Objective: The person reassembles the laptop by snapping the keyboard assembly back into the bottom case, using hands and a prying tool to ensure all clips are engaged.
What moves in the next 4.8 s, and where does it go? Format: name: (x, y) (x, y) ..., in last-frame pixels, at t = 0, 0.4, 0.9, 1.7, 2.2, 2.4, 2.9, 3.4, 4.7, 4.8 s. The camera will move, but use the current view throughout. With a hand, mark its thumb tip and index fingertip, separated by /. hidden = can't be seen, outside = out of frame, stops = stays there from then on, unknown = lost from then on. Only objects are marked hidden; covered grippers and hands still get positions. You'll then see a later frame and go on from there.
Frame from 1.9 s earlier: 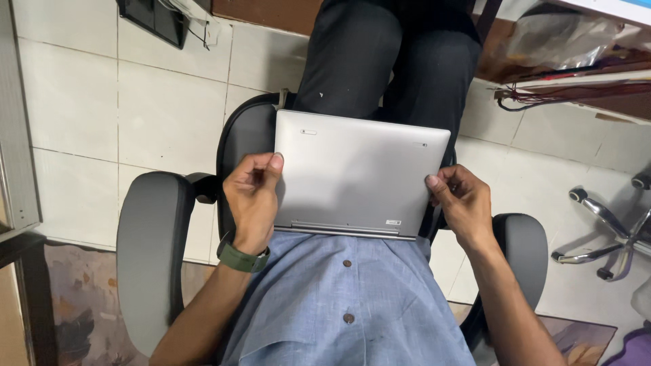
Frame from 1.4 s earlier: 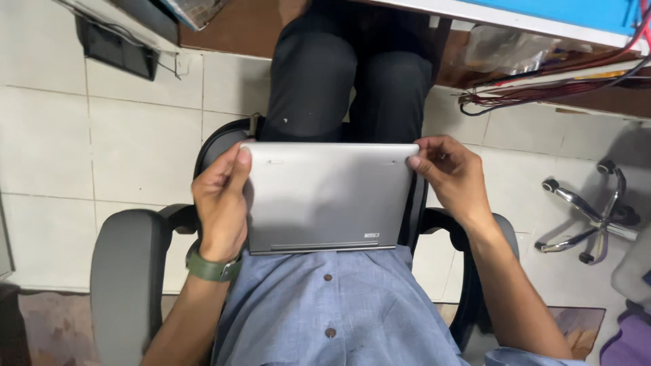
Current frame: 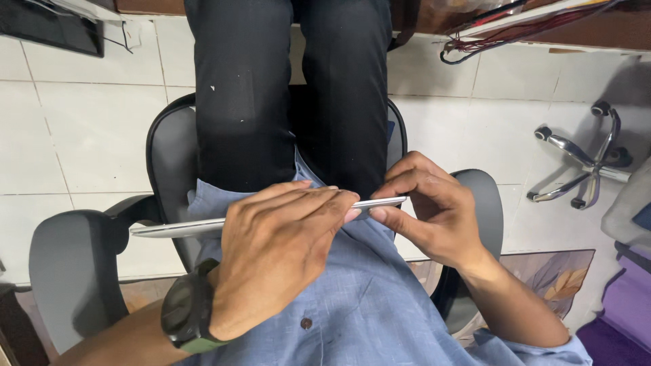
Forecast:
silver laptop keyboard base: (270, 216) (272, 215) (280, 206) (280, 202) (284, 244) (287, 244) (284, 237) (281, 225) (263, 227) (267, 226)
left hand: (350, 214)/(354, 205) (345, 208)/(355, 208) (372, 205)/(369, 188) (372, 210)/(363, 182) (378, 258)/(369, 241) (392, 259)/(383, 240) (373, 235)/(390, 228) (342, 222)/(343, 212) (241, 229)/(253, 219) (233, 229)/(249, 220)
right hand: (374, 221)/(379, 202) (373, 212)/(379, 203) (391, 202)/(391, 190) (388, 205)/(388, 181) (397, 262)/(398, 244) (403, 261)/(402, 244) (399, 240)/(401, 228) (377, 240)/(387, 211) (305, 221)/(311, 214) (290, 224)/(292, 214)

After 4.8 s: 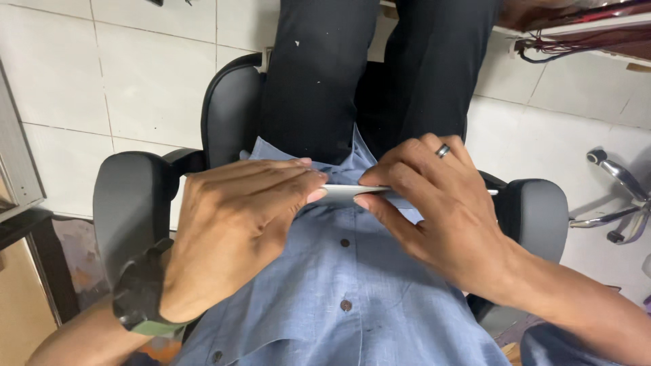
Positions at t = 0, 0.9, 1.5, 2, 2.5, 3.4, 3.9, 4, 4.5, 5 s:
silver laptop keyboard base: (341, 195) (340, 182) (350, 194) (356, 183) (342, 174) (353, 186) (359, 191) (360, 192) (353, 198) (350, 189)
left hand: (308, 193)/(326, 186) (279, 173)/(279, 163) (267, 190)/(278, 173) (302, 174)/(306, 154) (304, 170)/(310, 152) (288, 191)/(291, 171) (293, 195)/(296, 188) (294, 196)/(298, 187) (266, 208)/(298, 191) (275, 191)/(291, 180)
right hand: (362, 198)/(368, 188) (303, 175)/(307, 171) (275, 192)/(272, 189) (309, 168)/(317, 149) (299, 159)/(311, 148) (327, 191)/(331, 174) (318, 218)/(321, 179) (312, 211)/(318, 184) (299, 205)/(309, 196) (288, 190)/(300, 189)

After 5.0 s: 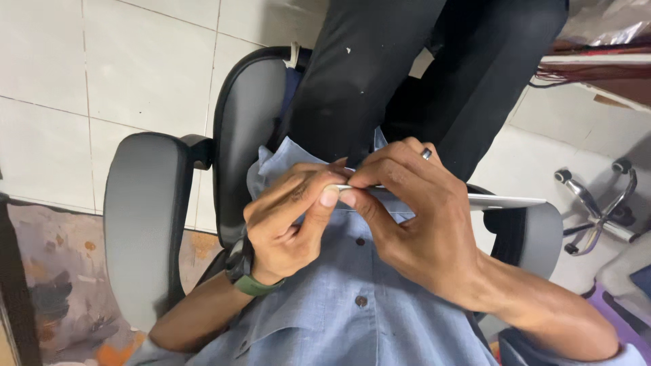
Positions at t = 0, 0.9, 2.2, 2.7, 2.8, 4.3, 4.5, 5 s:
silver laptop keyboard base: (407, 199) (387, 197) (394, 198) (401, 196) (399, 196) (451, 142) (448, 150) (554, 180)
left hand: (331, 196)/(343, 185) (355, 201)/(354, 180) (426, 210)/(429, 193) (452, 211)/(428, 215) (462, 213)/(434, 218) (575, 202)/(573, 191) (572, 223)/(567, 202) outside
right hand: (342, 195)/(353, 194) (389, 201)/(394, 183) (457, 210)/(462, 197) (478, 213)/(479, 192) (481, 214)/(482, 195) (550, 218)/(571, 189) (559, 229)/(567, 207) (631, 242)/(614, 204)

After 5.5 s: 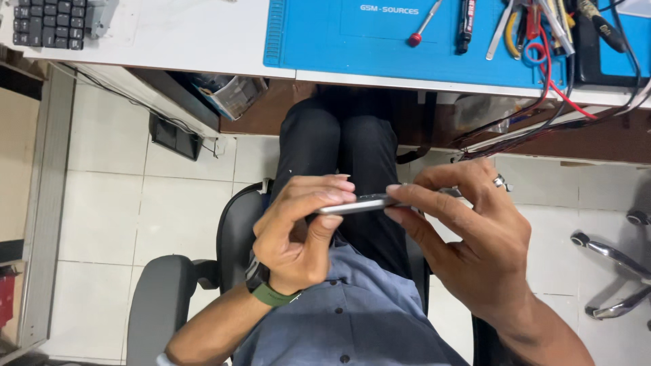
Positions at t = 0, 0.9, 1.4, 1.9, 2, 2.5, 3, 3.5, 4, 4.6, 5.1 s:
silver laptop keyboard base: (356, 204) (351, 179) (335, 184) (337, 178) (337, 180) (313, 192) (258, 181) (338, 178) (323, 202) (336, 201) (338, 197)
left hand: (330, 219)/(333, 205) (350, 184)/(366, 178) (298, 199)/(287, 170) (282, 192)/(276, 175) (281, 191)/(279, 179) (267, 207)/(267, 194) (280, 173)/(322, 166) (283, 202)/(268, 183) (252, 244)/(237, 233) (269, 227)/(249, 211) (272, 233)/(255, 209)
right hand: (396, 210)/(401, 193) (377, 190)/(380, 183) (382, 191)/(391, 177) (385, 179)/(396, 156) (380, 178)/(388, 162) (352, 186)/(358, 184) (342, 185)/(343, 154) (436, 195)/(435, 180) (432, 250)/(438, 235) (453, 242)/(463, 226) (452, 236)/(460, 223)

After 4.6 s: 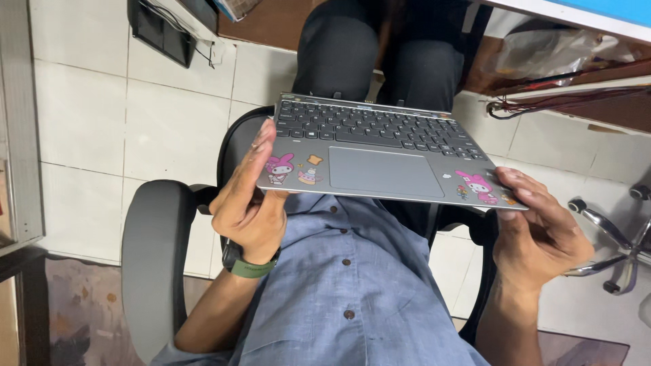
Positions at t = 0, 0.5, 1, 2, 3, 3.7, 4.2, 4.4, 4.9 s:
silver laptop keyboard base: (378, 150) (383, 146) (379, 145) (390, 130) (383, 123) (377, 124) (374, 101) (389, 69) (391, 63)
left hand: (291, 173)/(269, 151) (297, 183)/(277, 149) (275, 185)/(270, 173) (284, 159)/(284, 142) (286, 159)/(259, 133) (249, 147)/(222, 138) (268, 111)/(227, 86) (284, 59)/(235, 29) (339, 52)/(315, 28)
right hand: (509, 218)/(525, 201) (508, 210)/(521, 196) (507, 210)/(520, 196) (548, 166)/(561, 161) (540, 176)/(566, 159) (517, 189)/(532, 172) (525, 149)/(540, 138) (540, 96)/(556, 84) (467, 88)/(498, 71)

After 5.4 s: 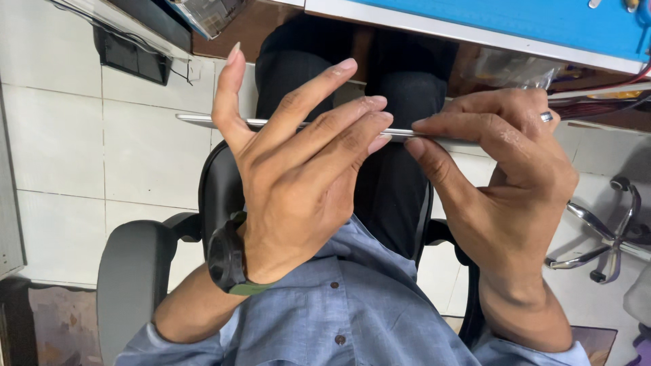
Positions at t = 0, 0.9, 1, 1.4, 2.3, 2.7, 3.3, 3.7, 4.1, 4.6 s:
silver laptop keyboard base: (341, 129) (346, 139) (348, 142) (349, 145) (364, 148) (355, 142) (348, 122) (354, 119) (346, 123) (344, 126)
left hand: (387, 122)/(389, 128) (409, 139)/(406, 132) (414, 139)/(409, 133) (466, 145)/(461, 145) (511, 156)/(502, 163) (517, 148)/(499, 147) (511, 127)/(498, 124) (499, 117)/(503, 116) (490, 113)/(495, 123) (497, 127)/(495, 130)
right hand: (409, 138)/(425, 134) (422, 150)/(443, 133) (431, 153)/(455, 132) (478, 173)/(513, 136) (486, 172)/(501, 162) (490, 167)/(503, 150) (482, 146)/(496, 130) (478, 140)/(497, 126) (471, 135)/(493, 126) (484, 138)/(492, 128)

